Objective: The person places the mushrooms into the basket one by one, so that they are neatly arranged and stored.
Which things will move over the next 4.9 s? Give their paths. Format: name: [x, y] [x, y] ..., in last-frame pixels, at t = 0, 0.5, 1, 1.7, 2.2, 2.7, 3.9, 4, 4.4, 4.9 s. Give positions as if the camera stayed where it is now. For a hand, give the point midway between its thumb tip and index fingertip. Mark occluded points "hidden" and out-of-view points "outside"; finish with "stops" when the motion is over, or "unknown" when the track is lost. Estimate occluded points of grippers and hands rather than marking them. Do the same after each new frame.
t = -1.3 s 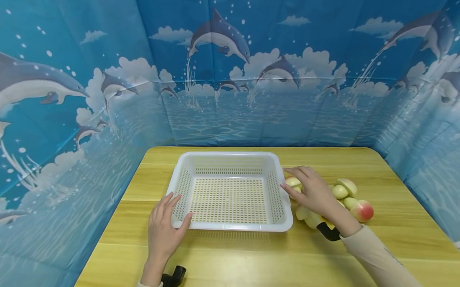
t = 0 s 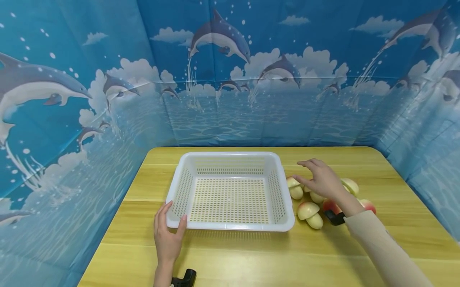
right hand: [303, 171] [298, 174] [297, 177] [294, 183] [296, 183] [297, 182] stops

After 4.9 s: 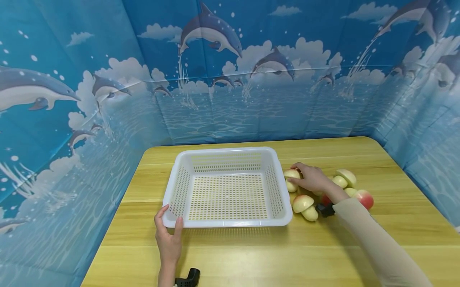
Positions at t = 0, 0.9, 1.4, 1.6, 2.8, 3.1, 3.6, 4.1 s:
cream toy mushroom with red-tipped cap: [292, 179] [292, 176] [293, 174] [293, 172] [294, 166] [294, 164] [295, 160] [295, 158]
right hand: [297, 174] [297, 170] [299, 167] [298, 166] [300, 160] [300, 159] [301, 155] [300, 152]

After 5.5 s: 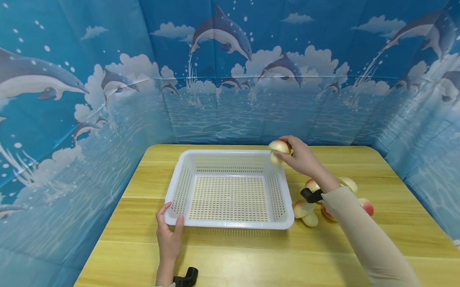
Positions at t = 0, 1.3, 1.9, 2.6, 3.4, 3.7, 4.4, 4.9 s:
cream toy mushroom with red-tipped cap: [278, 151] [254, 150] [240, 154] [224, 164] [209, 177] [207, 180] [207, 185] [207, 187]
right hand: [284, 147] [258, 148] [243, 151] [228, 160] [213, 173] [211, 176] [210, 180] [210, 183]

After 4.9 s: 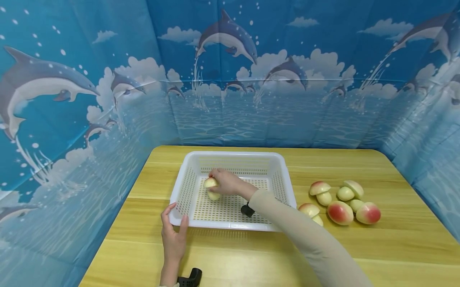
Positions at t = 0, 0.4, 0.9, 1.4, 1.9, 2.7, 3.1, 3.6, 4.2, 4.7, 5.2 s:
right hand: [216, 184] [215, 185] [216, 187] [218, 186] [218, 186] [217, 186] [219, 183] [226, 179] [237, 169] [253, 161] [275, 155]

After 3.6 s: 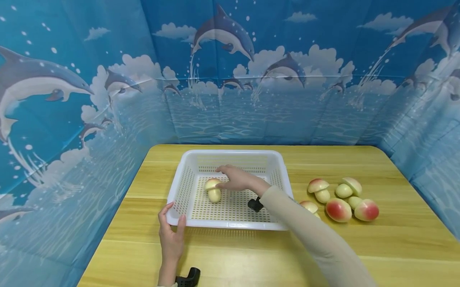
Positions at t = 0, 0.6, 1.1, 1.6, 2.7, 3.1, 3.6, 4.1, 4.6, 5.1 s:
right hand: [223, 178] [234, 168] [250, 160] [272, 154] [304, 172] [308, 182] [311, 192] [310, 200] [309, 202] [310, 206]

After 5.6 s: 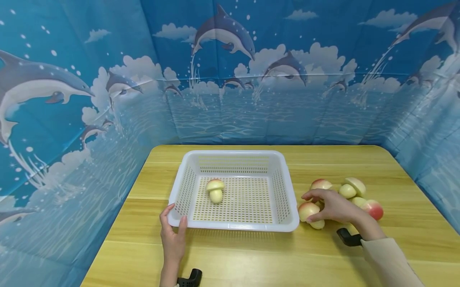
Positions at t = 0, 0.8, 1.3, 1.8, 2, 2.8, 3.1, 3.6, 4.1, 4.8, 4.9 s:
cream toy mushroom with red-tipped cap: [310, 214] [311, 214] [312, 215] [312, 214] [311, 215] [312, 212] [313, 208] [313, 198] [313, 191] [309, 182] [308, 180]
right hand: [312, 209] [313, 211] [313, 212] [312, 211] [312, 211] [313, 209] [314, 205] [315, 196] [314, 189] [311, 179] [310, 178]

